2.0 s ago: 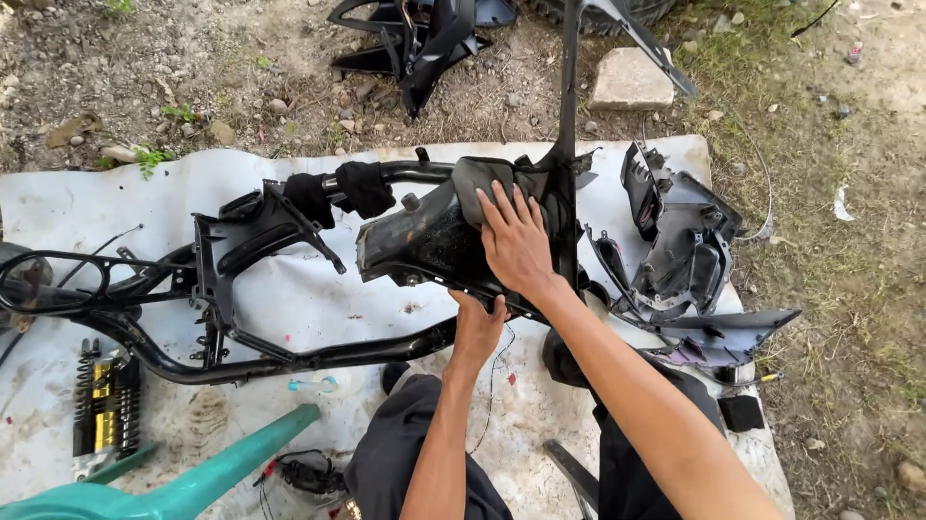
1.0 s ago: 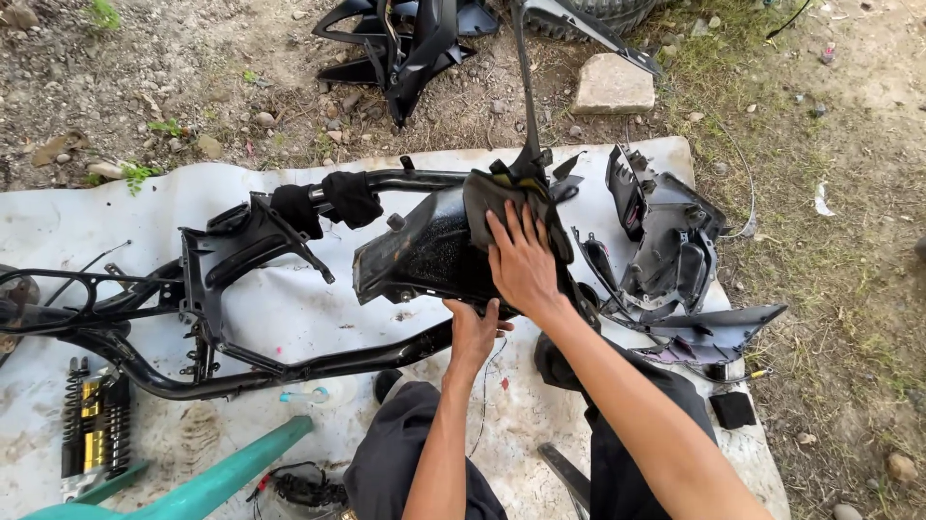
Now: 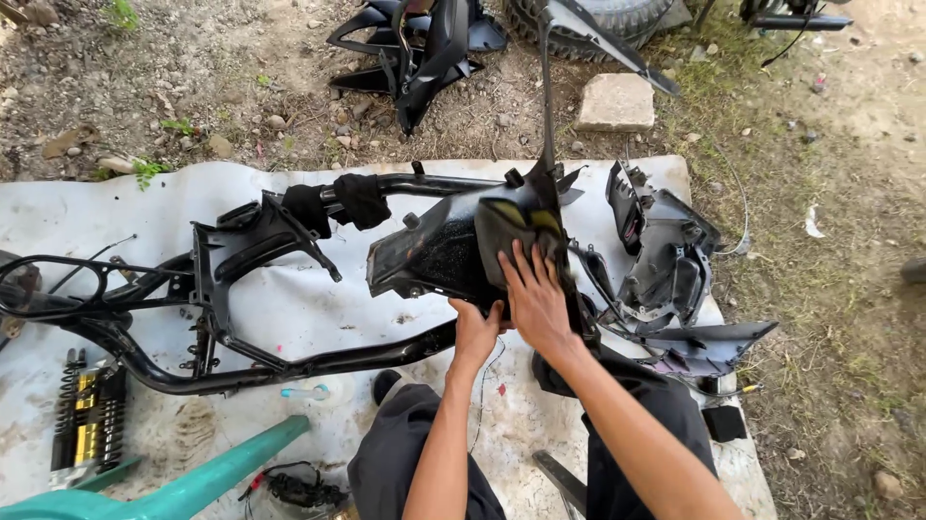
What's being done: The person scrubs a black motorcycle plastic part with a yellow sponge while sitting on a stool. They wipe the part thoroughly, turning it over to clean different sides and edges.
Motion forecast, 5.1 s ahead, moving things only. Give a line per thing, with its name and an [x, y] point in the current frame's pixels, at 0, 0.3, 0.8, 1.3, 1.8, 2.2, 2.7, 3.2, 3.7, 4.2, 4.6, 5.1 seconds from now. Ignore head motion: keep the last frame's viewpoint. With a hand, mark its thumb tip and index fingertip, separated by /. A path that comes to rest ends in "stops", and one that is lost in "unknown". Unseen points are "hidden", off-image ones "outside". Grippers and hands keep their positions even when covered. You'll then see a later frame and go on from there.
large black plastic motorcycle panel with storage pocket: [463, 246] [477, 245] [484, 243] [489, 242] [471, 269] [469, 278] [455, 289] [433, 302] [432, 287] [442, 309] [474, 314] [465, 318]
gray and yellow sponge cloth: [518, 238] [531, 272] [540, 294] [549, 354] [555, 366] [591, 331] [510, 230] [497, 254] [504, 201] [499, 201] [502, 207] [516, 233]
left hand: [500, 300]/[468, 296] [499, 300]/[470, 296] [501, 301]/[457, 294] [485, 299]/[439, 283] [466, 345]/[441, 326] [459, 376]/[451, 353] [440, 389]/[434, 371] [432, 343]/[409, 340] [421, 335]/[383, 337] [506, 301]/[495, 247] [491, 315]/[442, 266] [487, 326]/[435, 287]
right hand: [510, 286]/[503, 253] [522, 326]/[515, 289] [545, 347]/[532, 311] [564, 367]/[557, 349] [570, 368]/[560, 346] [608, 340]/[597, 320] [538, 274]/[524, 239] [501, 297]/[484, 266] [485, 227]/[484, 200] [487, 236]/[484, 207] [493, 239]/[487, 213] [500, 265]/[492, 240]

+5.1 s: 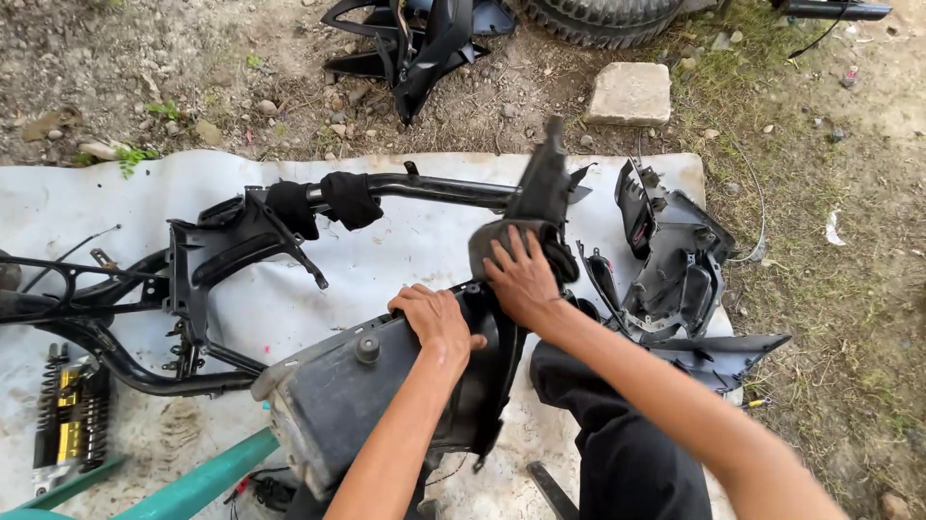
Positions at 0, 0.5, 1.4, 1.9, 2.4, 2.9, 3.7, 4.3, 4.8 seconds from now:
large black plastic motorcycle panel with storage pocket: [456, 339] [458, 329] [464, 328] [458, 333] [465, 330] [470, 329] [475, 328] [473, 317] [498, 319]
gray and yellow sponge cloth: [514, 248] [546, 225] [522, 263] [508, 277] [556, 236] [584, 183] [573, 218] [568, 359] [636, 361]
left hand: [478, 348]/[425, 304] [470, 345]/[432, 293] [475, 346]/[437, 296] [476, 349]/[436, 300] [479, 347]/[438, 299] [479, 346]/[440, 299] [481, 343]/[443, 298] [476, 351]/[441, 302] [485, 333]/[439, 308]
right hand: [495, 282]/[488, 254] [515, 261]/[513, 224] [509, 294]/[508, 263] [495, 306]/[491, 283] [531, 266]/[530, 240] [562, 224]/[580, 190] [549, 262]/[552, 232] [591, 355]/[594, 351] [676, 350]/[665, 337]

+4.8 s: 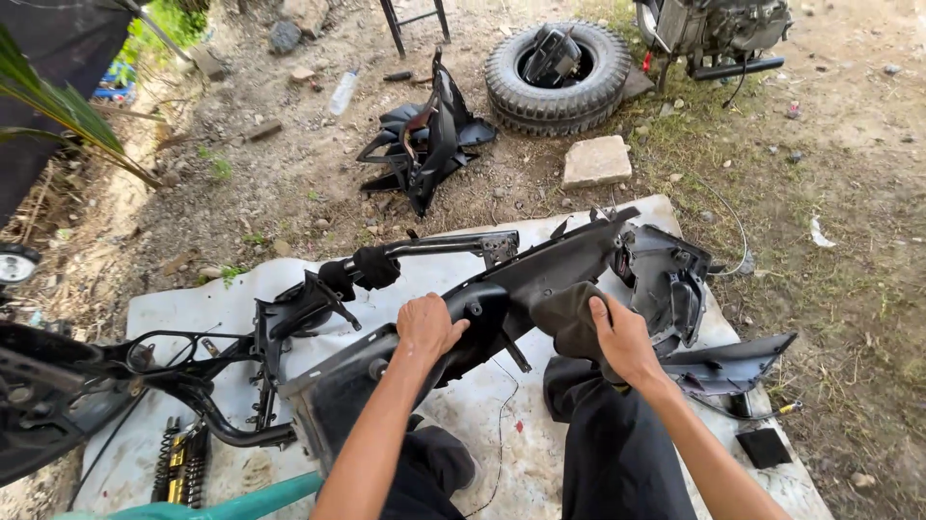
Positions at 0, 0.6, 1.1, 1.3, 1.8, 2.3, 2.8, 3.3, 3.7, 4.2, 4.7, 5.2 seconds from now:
large black plastic motorcycle panel with storage pocket: [475, 315] [488, 272] [417, 223] [415, 235] [418, 249] [449, 260] [478, 264] [479, 264] [480, 265] [482, 278] [483, 279] [488, 262]
gray and yellow sponge cloth: [574, 321] [590, 310] [589, 342] [616, 300] [551, 290] [542, 273] [561, 278] [566, 279] [580, 289] [484, 222] [495, 215] [468, 260]
left hand: [465, 326]/[430, 313] [469, 287]/[416, 270] [470, 268]/[446, 262] [457, 294]/[461, 288] [462, 311]/[465, 305] [472, 318]/[483, 278] [493, 325]/[506, 284] [484, 327]/[483, 301] [473, 330]/[482, 310] [478, 327]/[486, 315] stops
right hand: [594, 302]/[596, 301] [592, 258]/[601, 249] [597, 283]/[586, 295] [623, 270]/[639, 269] [554, 303]/[548, 274] [562, 287]/[544, 269] [572, 305]/[560, 278] [574, 299]/[566, 274] [572, 304]/[570, 278] [489, 262]/[476, 223] [492, 250]/[479, 224] [474, 275]/[459, 262]

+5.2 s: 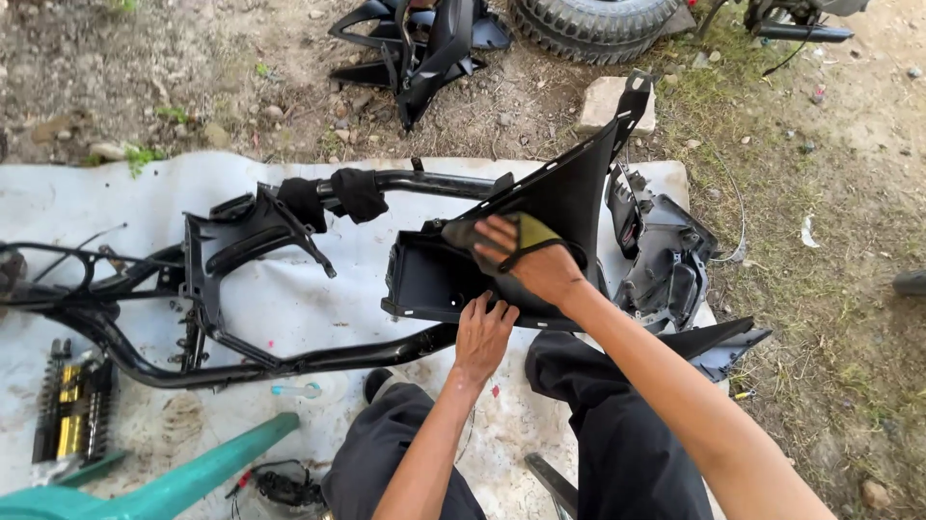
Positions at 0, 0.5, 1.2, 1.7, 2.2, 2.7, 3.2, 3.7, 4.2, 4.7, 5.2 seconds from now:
large black plastic motorcycle panel with storage pocket: [524, 246] [506, 256] [524, 239] [514, 253] [513, 264] [504, 266] [512, 256] [524, 260] [518, 254] [536, 261] [527, 258]
gray and yellow sponge cloth: [499, 238] [554, 247] [487, 253] [561, 250] [554, 277] [542, 280] [495, 281] [464, 255] [511, 285] [468, 260] [489, 289]
left hand: [504, 322]/[509, 313] [506, 327]/[512, 316] [511, 326]/[514, 314] [510, 326]/[514, 311] [485, 343]/[456, 292] [407, 305]/[378, 281] [403, 300]/[381, 270] [405, 300]/[386, 271] [407, 297]/[388, 268] [417, 296]/[397, 265] [414, 297]/[399, 265]
right hand: [504, 258]/[487, 238] [546, 282]/[529, 253] [495, 281]/[473, 266] [549, 281]/[541, 250] [541, 306]/[528, 276] [532, 312]/[518, 283] [487, 315]/[468, 290] [451, 292]/[425, 272] [520, 312]/[486, 291] [469, 299]/[414, 270] [496, 314]/[476, 277]

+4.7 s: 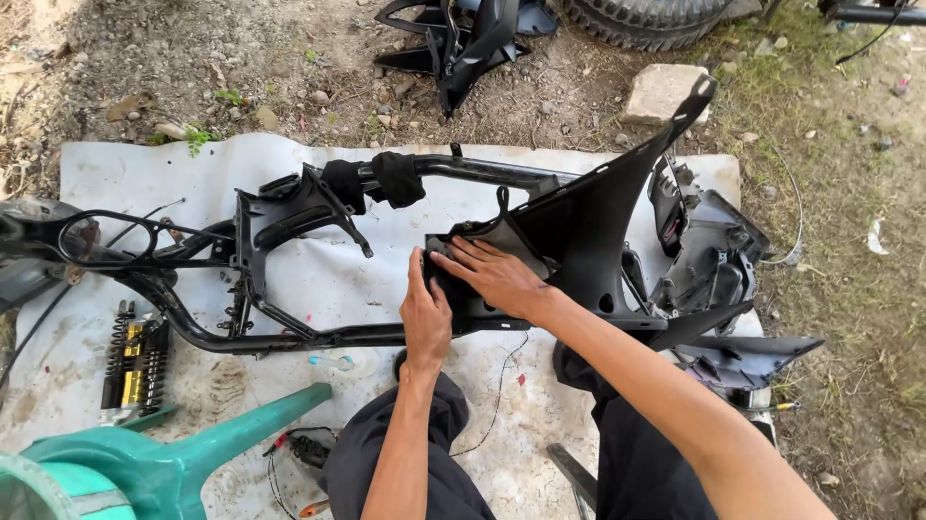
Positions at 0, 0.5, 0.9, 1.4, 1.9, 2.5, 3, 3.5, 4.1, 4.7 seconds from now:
large black plastic motorcycle panel with storage pocket: [557, 248] [549, 246] [555, 241] [556, 247] [550, 239] [553, 239] [555, 238] [544, 236] stops
gray and yellow sponge cloth: [489, 246] [510, 275] [517, 273] [470, 276] [489, 261] [559, 272] [573, 273] [556, 272] [547, 270] [529, 272]
left hand: [436, 278]/[418, 247] [434, 279]/[421, 247] [438, 275]/[426, 246] [437, 274]/[423, 245] [433, 268]/[424, 242] [439, 267]/[433, 245] [440, 267]/[429, 243] [496, 275]/[485, 261] [528, 313]/[509, 277] [500, 302]/[514, 291]
right hand: [488, 284]/[435, 252] [515, 300]/[497, 262] [521, 305]/[502, 288] [483, 305]/[451, 293] [494, 297]/[483, 267] [577, 301]/[553, 273] [580, 307]/[548, 277] [573, 305]/[539, 279] [575, 308]/[539, 280] [542, 297]/[522, 283]

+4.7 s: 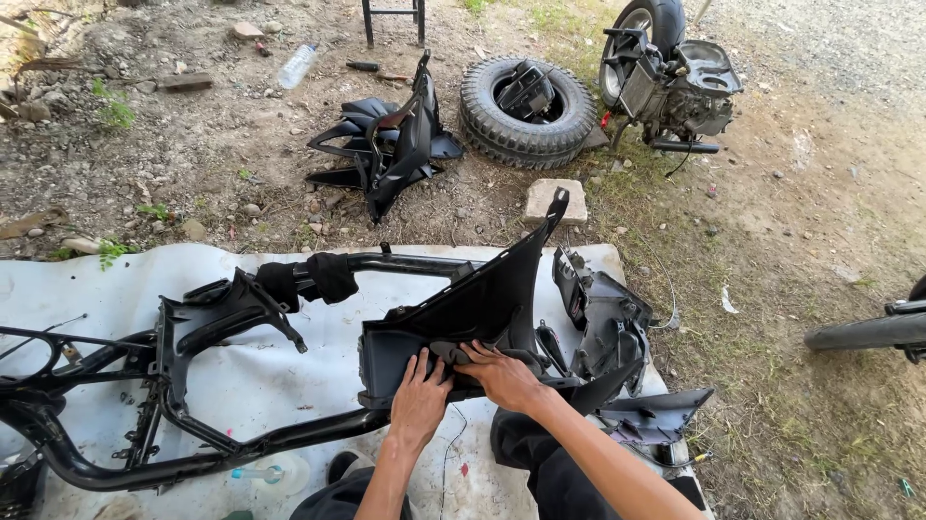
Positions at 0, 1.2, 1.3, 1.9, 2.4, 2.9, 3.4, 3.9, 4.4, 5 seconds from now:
large black plastic motorcycle panel with storage pocket: [470, 318] [472, 322] [472, 322] [468, 322] [467, 321] [470, 320] [473, 323] [465, 344] [467, 334] [462, 329]
gray and yellow sponge cloth: [463, 354] [462, 358] [461, 357] [463, 359] [464, 356] [468, 355] [484, 361] [513, 283] [474, 332] [484, 331]
left hand: [440, 388]/[452, 376] [438, 401]/[452, 380] [436, 400]/[452, 380] [438, 401]/[450, 383] [440, 406]/[452, 383] [441, 403]/[452, 382] [438, 403]/[453, 382] [436, 405]/[452, 387] stops
right hand: [477, 377]/[458, 366] [483, 380]/[462, 367] [481, 377]/[461, 366] [485, 379]/[462, 367] [483, 378]/[462, 364] [480, 377]/[462, 365] [512, 386]/[485, 366] [524, 306]/[510, 281] [483, 370]/[462, 360] [490, 360]/[465, 347]

